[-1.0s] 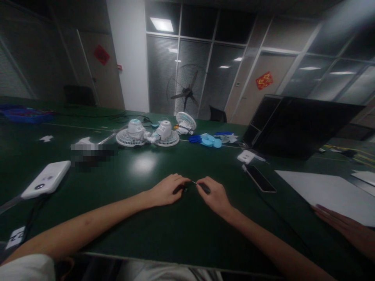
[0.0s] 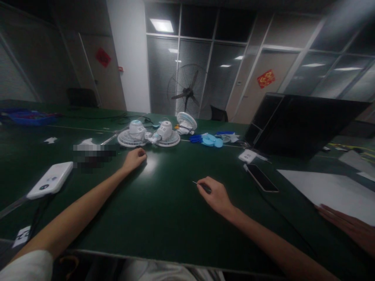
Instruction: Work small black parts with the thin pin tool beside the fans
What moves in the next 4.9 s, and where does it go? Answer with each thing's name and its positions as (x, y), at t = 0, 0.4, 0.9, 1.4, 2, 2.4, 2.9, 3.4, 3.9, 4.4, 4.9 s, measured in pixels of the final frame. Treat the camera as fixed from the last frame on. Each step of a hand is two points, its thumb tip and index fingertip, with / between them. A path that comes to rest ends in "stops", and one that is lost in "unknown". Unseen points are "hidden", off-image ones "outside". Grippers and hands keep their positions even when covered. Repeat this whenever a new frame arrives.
thin pin tool with black handle: (204, 187) (204, 187) (203, 187) (203, 187) (203, 187) (203, 188) (203, 187) (200, 190) (200, 194) (197, 194) (201, 191)
small round black part: (145, 158) (145, 158) (150, 158) (149, 157) (145, 156) (145, 156) (145, 156) (172, 175) (184, 190) (187, 192) (180, 184)
left hand: (145, 157)/(145, 156) (144, 155)/(146, 154) (152, 159)/(155, 158) (152, 158)/(153, 158) (144, 155)/(144, 155) (145, 156)/(145, 156) (146, 158)/(146, 158) (169, 176)/(171, 176) (182, 192)/(185, 188) (187, 199)/(190, 192) (177, 186)/(183, 185)
right hand: (199, 186)/(197, 186) (199, 187)/(197, 186) (198, 187)/(196, 186) (199, 188)/(196, 187) (198, 188)/(196, 187) (199, 188)/(196, 187) (198, 188)/(196, 187) (196, 192)/(193, 189) (196, 194)/(194, 194) (194, 196)/(191, 193) (196, 192)/(193, 189)

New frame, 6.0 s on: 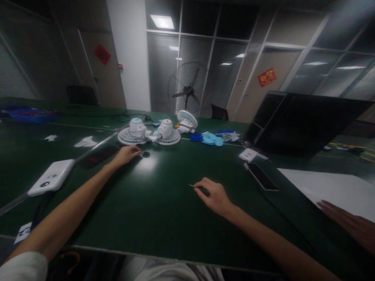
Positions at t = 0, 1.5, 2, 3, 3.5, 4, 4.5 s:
small round black part: (146, 155) (148, 155) (174, 175) (187, 193) (187, 192) (187, 189) (184, 188)
left hand: (142, 154)/(141, 153) (150, 154)/(148, 157) (172, 177)/(174, 177) (186, 197)/(188, 192) (185, 197)/(190, 191) stops

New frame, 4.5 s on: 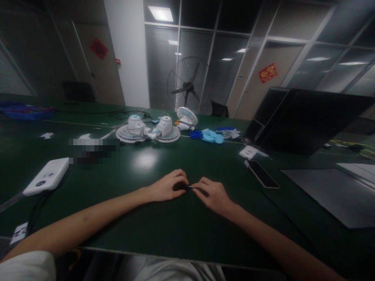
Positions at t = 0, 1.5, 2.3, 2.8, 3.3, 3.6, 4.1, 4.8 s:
small round black part: (185, 187) (141, 151) (141, 151) (141, 150) (141, 151) (144, 151) (185, 187) (187, 189)
left hand: (185, 193)/(190, 187) (135, 151)/(134, 148) (137, 148)/(137, 148) (141, 147)/(141, 147) (142, 147)/(142, 148) (145, 151)/(145, 150) (185, 190)/(187, 187) (186, 194)/(189, 188)

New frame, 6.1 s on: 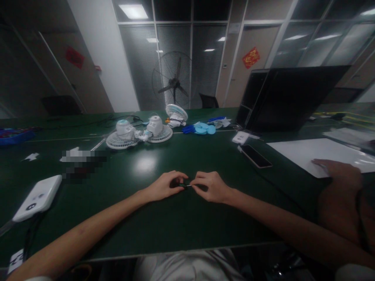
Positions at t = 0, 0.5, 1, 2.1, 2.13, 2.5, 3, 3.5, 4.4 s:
thin pin tool with black handle: (199, 187) (193, 187) (199, 181) (199, 180) (199, 180) (200, 176) (212, 152) (213, 155) (212, 156)
small round black part: (186, 184) (185, 186) (184, 186) (138, 154) stops
left hand: (183, 190)/(188, 180) (184, 191)/(188, 181) (176, 189)/(186, 185) (138, 157)/(136, 154) (138, 157)/(136, 154) (132, 161)/(128, 160) (127, 164)/(128, 162) (124, 162)/(125, 160) (137, 153)/(137, 151)
right hand: (195, 187)/(191, 186) (191, 190)/(186, 186) (194, 183)/(190, 179) (194, 181)/(191, 178) (194, 181)/(191, 178) (195, 177)/(191, 174) (208, 153)/(206, 152) (210, 155)/(208, 154) (208, 156)/(207, 155)

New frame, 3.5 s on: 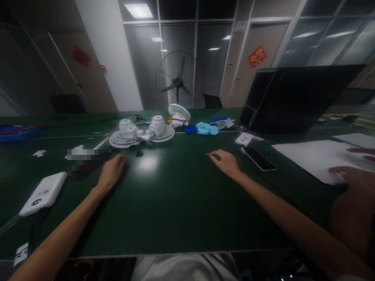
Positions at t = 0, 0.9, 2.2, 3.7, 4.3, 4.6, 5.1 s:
small round black part: (139, 154) (140, 153) (142, 153) (141, 153) (143, 157) (143, 158) (153, 160)
left hand: (125, 161)/(127, 159) (139, 152)/(139, 150) (143, 155)/(143, 155) (142, 154)/(143, 154) (144, 156)/(141, 154) (143, 155)/(140, 154) (154, 160)/(156, 157)

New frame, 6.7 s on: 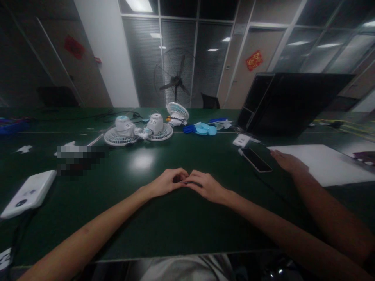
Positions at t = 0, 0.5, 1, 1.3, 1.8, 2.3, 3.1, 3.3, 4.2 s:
thin pin tool with black handle: (195, 183) (200, 176) (200, 176) (200, 176) (199, 176) (199, 176) (199, 177) (199, 177) (197, 181)
small round black part: (184, 182) (183, 183) (145, 156) (145, 156) (145, 156) (145, 156) (145, 157) (146, 157) (181, 180)
left hand: (186, 187)/(190, 179) (180, 184)/(183, 182) (143, 158)/(143, 153) (139, 156)/(137, 157) (140, 152)/(138, 153) (143, 154)/(141, 154) (144, 154)/(143, 154) (145, 157)/(144, 155) (180, 182)/(180, 180)
right hand: (189, 186)/(183, 182) (195, 177)/(191, 174) (195, 177)/(190, 175) (195, 177)/(191, 175) (195, 178)/(191, 175) (195, 178)/(191, 176) (195, 178)/(190, 175) (195, 178)/(190, 176) (193, 184)/(191, 182)

